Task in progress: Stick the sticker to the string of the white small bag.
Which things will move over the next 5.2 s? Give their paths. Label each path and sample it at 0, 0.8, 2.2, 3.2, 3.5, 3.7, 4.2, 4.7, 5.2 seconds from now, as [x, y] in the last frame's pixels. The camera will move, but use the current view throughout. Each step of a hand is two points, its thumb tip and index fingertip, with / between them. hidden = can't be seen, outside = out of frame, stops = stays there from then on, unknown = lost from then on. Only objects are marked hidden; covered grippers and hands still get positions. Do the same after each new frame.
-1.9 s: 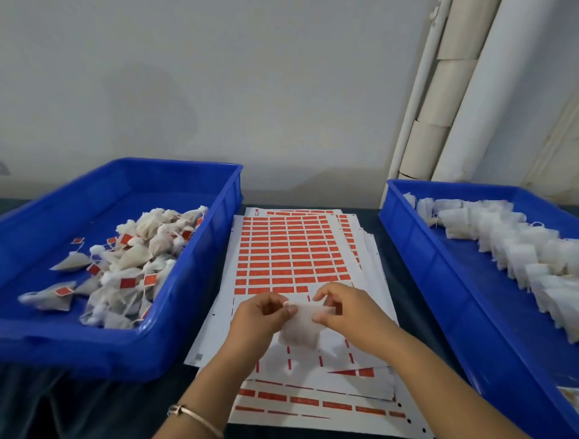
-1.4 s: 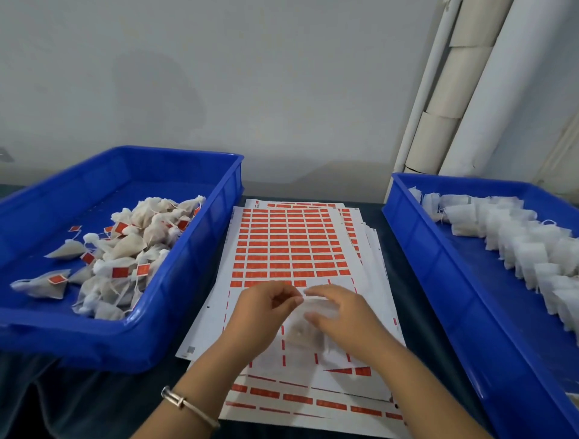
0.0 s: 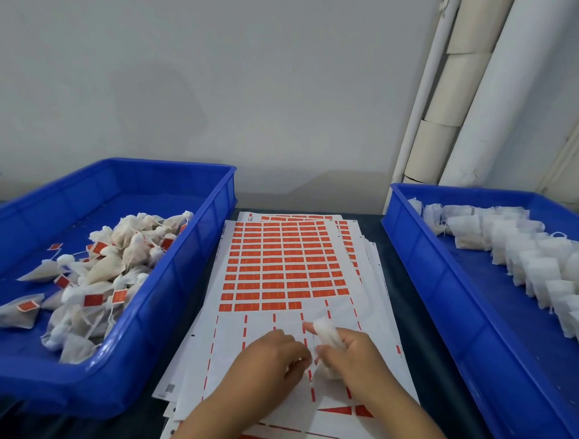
small white drawstring bag: [329, 348] [320, 346] [325, 333] [322, 351] [322, 352] [324, 349] [325, 358] [311, 331] [322, 338]
left hand: [312, 353]/[318, 345] [312, 324]/[315, 330] [317, 327]/[302, 316] [313, 338]/[320, 315] [316, 341]/[315, 326] [313, 338]/[308, 332] [279, 308]/[277, 298] [314, 276]/[313, 271] [306, 299]/[290, 284]
right hand: [310, 338]/[302, 334] [301, 339]/[301, 346] [317, 327]/[315, 317] [318, 327]/[303, 319] [316, 327]/[303, 318] [317, 325]/[306, 313] [307, 340]/[307, 317] [314, 289]/[303, 293] [318, 296]/[314, 303]

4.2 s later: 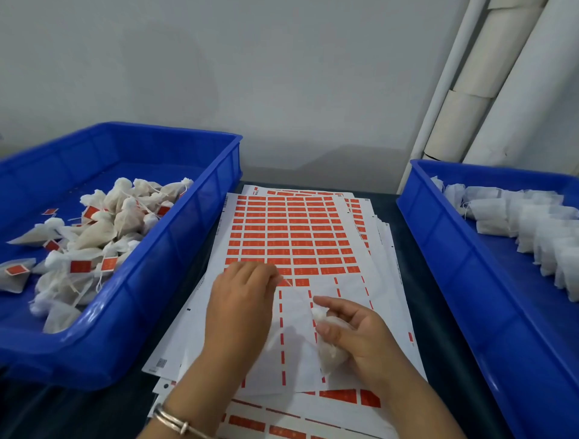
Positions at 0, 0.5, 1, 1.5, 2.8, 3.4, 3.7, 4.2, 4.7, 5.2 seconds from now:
small white drawstring bag: [330, 342] [316, 312] [327, 320] [329, 321] [327, 314] [302, 310] [304, 313] [302, 313] stops
red sticker: [301, 282] hidden hidden hidden [272, 258] [308, 264] [316, 270] [322, 273] [326, 275] [313, 268]
left hand: [282, 285]/[280, 275] [322, 253]/[321, 248] [312, 278]/[295, 261] [313, 285]/[297, 269] [262, 247]/[270, 254] [303, 255]/[314, 261] [303, 257]/[313, 261] [308, 261]/[321, 266] [308, 262]/[323, 273] [310, 263]/[314, 265]
right hand: [311, 321]/[312, 297] [322, 266]/[309, 271] [326, 276]/[321, 283] [328, 273]/[323, 280] [333, 258]/[332, 261] [303, 260]/[308, 257] [319, 257]/[323, 259] [327, 254]/[329, 258] [326, 257]/[330, 253] [311, 265]/[324, 246]

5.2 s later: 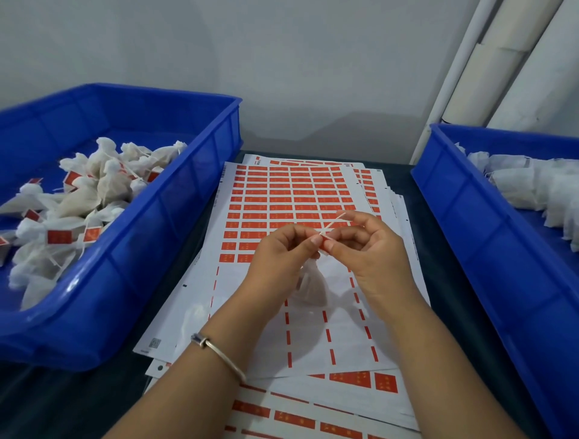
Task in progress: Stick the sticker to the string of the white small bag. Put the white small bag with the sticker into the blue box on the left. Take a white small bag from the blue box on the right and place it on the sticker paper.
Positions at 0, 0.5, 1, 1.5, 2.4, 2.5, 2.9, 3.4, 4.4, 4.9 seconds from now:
small white drawstring bag: [310, 284] [307, 277] [192, 130] [123, 149] hidden hidden hidden hidden [118, 140] [118, 140]
small white drawstring bag: [460, 149] [460, 149] [460, 149] [460, 149] [460, 149] [460, 149] [460, 149] [458, 153] [319, 238] [301, 261]
red sticker: [323, 240] [322, 236] [163, 32] [118, 133] hidden hidden hidden hidden [120, 145] [120, 145]
left hand: [319, 234]/[324, 237] [316, 230]/[316, 231] [161, 42]/[157, 41] [120, 132]/[115, 149] [389, 268]/[375, 252] [396, 270]/[380, 245] [420, 273]/[382, 238] [407, 274]/[363, 307] [328, 222]/[284, 178] [289, 237]/[308, 232]
right hand: [321, 237]/[336, 215] [322, 236]/[335, 210] [324, 240]/[319, 228] [310, 260]/[304, 249] [523, 111]/[512, 120] [538, 139]/[528, 146] [478, 173]/[477, 167] [458, 169]/[455, 171] [307, 209]/[302, 213] [317, 248]/[314, 257]

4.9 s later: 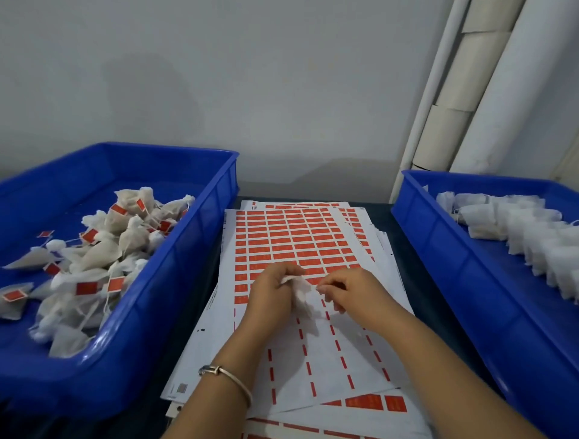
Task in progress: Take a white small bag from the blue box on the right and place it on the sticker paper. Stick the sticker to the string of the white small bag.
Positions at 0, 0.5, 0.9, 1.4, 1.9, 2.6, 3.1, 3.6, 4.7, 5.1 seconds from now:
small white drawstring bag: [303, 299] [300, 303] [313, 326] [315, 308] [332, 316] [353, 294] [331, 332] [326, 304] [337, 321] [338, 313]
left hand: [290, 277]/[307, 271] [323, 283]/[320, 287] [327, 293]/[335, 302] [316, 278]/[323, 279] [276, 265]/[283, 267] [339, 307]/[344, 309] [329, 296]/[334, 301] [308, 282]/[314, 294] [310, 289]/[326, 288] [330, 296]/[338, 283]
right hand: [315, 286]/[313, 294] [335, 284]/[330, 295] [338, 276]/[332, 284] [295, 308]/[300, 286] [317, 297]/[311, 302] [342, 272]/[330, 272] [314, 315]/[310, 326] [310, 305]/[313, 294] [318, 297]/[302, 289] [324, 290]/[311, 287]

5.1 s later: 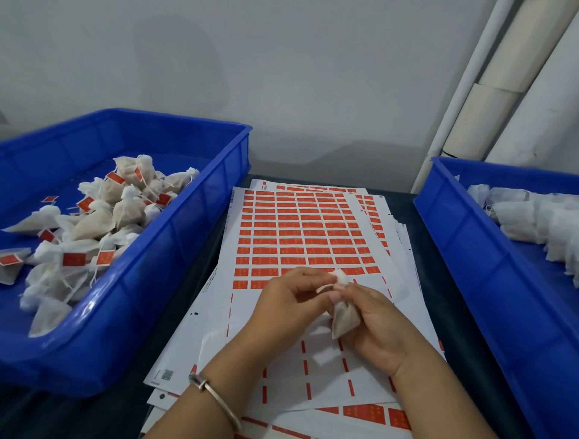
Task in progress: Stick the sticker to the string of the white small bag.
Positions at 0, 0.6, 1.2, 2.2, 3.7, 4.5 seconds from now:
small white drawstring bag: [344, 312] [334, 320] [336, 318] [327, 324] [329, 327] [323, 305]
left hand: [337, 291]/[347, 278] [282, 247]/[282, 244] [301, 266]/[287, 250] [302, 282]/[291, 278] [298, 276]/[293, 283] [265, 248]/[270, 258]
right hand: [331, 283]/[316, 279] [318, 304]/[309, 279] [324, 261]/[308, 271] [318, 270]/[303, 276] [322, 271]/[307, 276] [322, 273]/[324, 263]

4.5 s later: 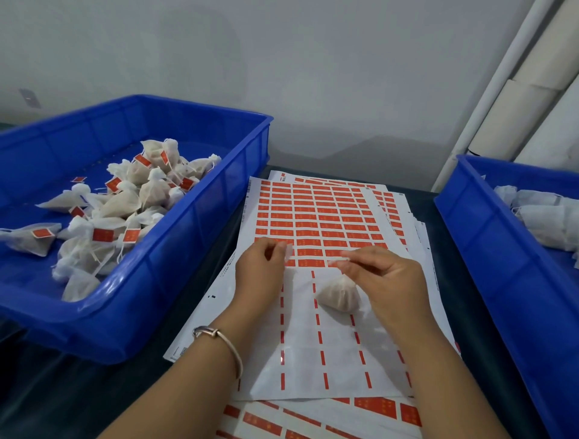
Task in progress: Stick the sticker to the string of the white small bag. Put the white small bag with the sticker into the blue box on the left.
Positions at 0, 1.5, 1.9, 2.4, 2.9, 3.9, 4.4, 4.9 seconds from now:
small white drawstring bag: [340, 295] [315, 311] [316, 313] [314, 315] [311, 314] [308, 296] [246, 187] [54, 155]
red sticker: [288, 252] [340, 275] [340, 275] [334, 277] [332, 279] [323, 257] [245, 114] [54, 94]
left hand: [283, 237]/[287, 247] [330, 259]/[340, 266] [341, 274]/[342, 270] [337, 279]/[330, 271] [336, 278]/[333, 277] [317, 252]/[317, 249] [241, 104]/[230, 114] [37, 78]/[31, 86]
right hand: [341, 263]/[343, 253] [347, 252]/[348, 254] [347, 251]/[347, 258] [345, 257]/[343, 251] [329, 268]/[340, 251] [340, 265]/[333, 243] [334, 268]/[324, 251] [325, 274]/[320, 263]

